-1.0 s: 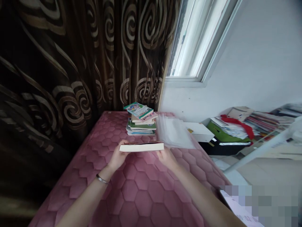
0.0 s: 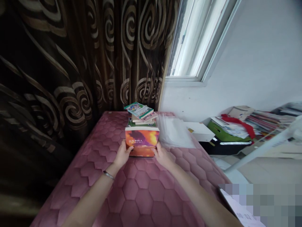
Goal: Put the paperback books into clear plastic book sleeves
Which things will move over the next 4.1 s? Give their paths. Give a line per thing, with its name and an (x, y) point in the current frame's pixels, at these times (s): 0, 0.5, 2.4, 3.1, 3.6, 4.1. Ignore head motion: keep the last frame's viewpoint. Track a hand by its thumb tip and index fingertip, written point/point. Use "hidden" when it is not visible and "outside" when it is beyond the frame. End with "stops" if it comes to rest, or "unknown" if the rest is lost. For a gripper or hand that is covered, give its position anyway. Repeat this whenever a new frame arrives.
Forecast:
orange and purple paperback book: (142, 142) (141, 141) (109, 143) (106, 129) stops
left hand: (132, 147)/(130, 140) (134, 146)/(131, 139) (100, 145)/(99, 139) (98, 130)/(98, 127) (98, 132)/(99, 129) (97, 134)/(99, 131)
right hand: (154, 148)/(153, 145) (153, 147)/(153, 144) (120, 143)/(119, 145) (113, 129)/(115, 129) (115, 130)/(115, 132) (114, 131)/(115, 132)

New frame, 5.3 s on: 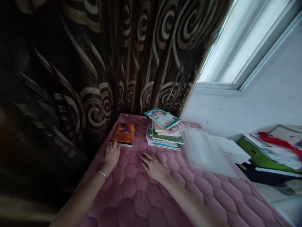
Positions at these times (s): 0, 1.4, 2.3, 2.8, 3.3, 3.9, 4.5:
clear plastic book sleeve: hidden (206, 146) (205, 146) (211, 147) (179, 184) (176, 182) (157, 175)
left hand: (116, 149)/(121, 144) (158, 175)/(159, 169) (158, 176)/(159, 169) (158, 176)/(159, 169) (150, 171)/(154, 167) (156, 171)/(158, 171) (136, 176)/(137, 172)
right hand: (143, 162)/(139, 156) (208, 151)/(204, 150) (215, 153)/(210, 150) (241, 153)/(242, 155) (178, 211)/(177, 212) (197, 187)/(189, 180) (187, 189)/(190, 180)

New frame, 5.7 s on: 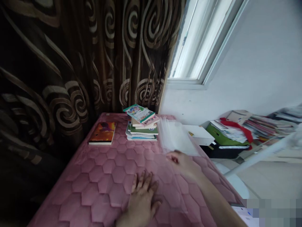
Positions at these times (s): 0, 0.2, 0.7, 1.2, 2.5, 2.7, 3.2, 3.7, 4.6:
green-edged illustrated paperback book: (139, 113) (139, 113) (138, 113) (141, 118) (162, 177) stops
left hand: (159, 204)/(160, 183) (157, 204)/(159, 182) (158, 204)/(158, 182) (158, 205)/(159, 181) (141, 185)/(144, 177) (142, 189)/(144, 177) (148, 208)/(144, 177) (149, 216)/(145, 178) (149, 214)/(144, 176)
right hand: (166, 158)/(164, 157) (158, 130)/(156, 128) (149, 115)/(153, 115) (146, 119)/(147, 118) (165, 165)/(167, 168) (167, 165)/(168, 167) (170, 165)/(171, 168) (170, 167)/(171, 171) (168, 167)/(172, 170)

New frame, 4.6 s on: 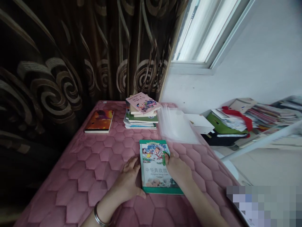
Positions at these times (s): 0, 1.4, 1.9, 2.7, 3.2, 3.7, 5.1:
green-edged illustrated paperback book: (158, 166) (154, 186) (150, 188) (145, 191) (143, 191) (146, 188) (145, 174)
clear plastic book sleeve: (141, 169) (126, 159) (143, 158) (141, 167) (140, 165) (142, 167) (143, 160)
left hand: (145, 200)/(141, 164) (110, 149)/(111, 149) (135, 135)/(137, 136) (129, 165)/(132, 166) (128, 164)/(130, 166) (123, 160)/(125, 162) (121, 154)/(126, 150)
right hand: (166, 155)/(170, 158) (165, 178)/(162, 171) unknown

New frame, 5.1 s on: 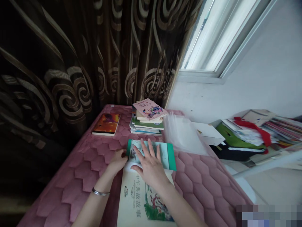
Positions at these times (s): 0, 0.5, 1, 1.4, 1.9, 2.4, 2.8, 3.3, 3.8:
green-edged illustrated paperback book: (149, 180) (148, 181) (148, 189) (147, 188) (147, 185) (147, 185) (148, 186) (148, 184) (150, 189)
clear plastic book sleeve: (147, 166) (147, 167) (146, 169) (146, 167) (145, 163) (145, 147) stops
left hand: (126, 158)/(130, 153) (126, 154)/(129, 153) (129, 158)/(127, 150) (125, 158)/(125, 150) (127, 153)/(127, 151) (129, 156)/(128, 149) (129, 152)/(128, 150) stops
right hand: (133, 165)/(134, 146) (133, 163)/(134, 145) (129, 174)/(132, 159) (129, 172)/(129, 162) (128, 168)/(128, 158) (128, 172)/(129, 163) (128, 172)/(129, 164) (128, 172)/(128, 160) (127, 179)/(129, 164)

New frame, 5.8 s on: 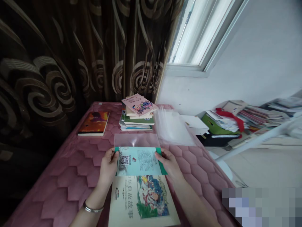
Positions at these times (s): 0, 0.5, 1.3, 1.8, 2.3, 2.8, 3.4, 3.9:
right hand: (155, 153)/(155, 152) (156, 151)/(155, 153) (156, 152)/(155, 155) (161, 151)/(162, 150) unknown

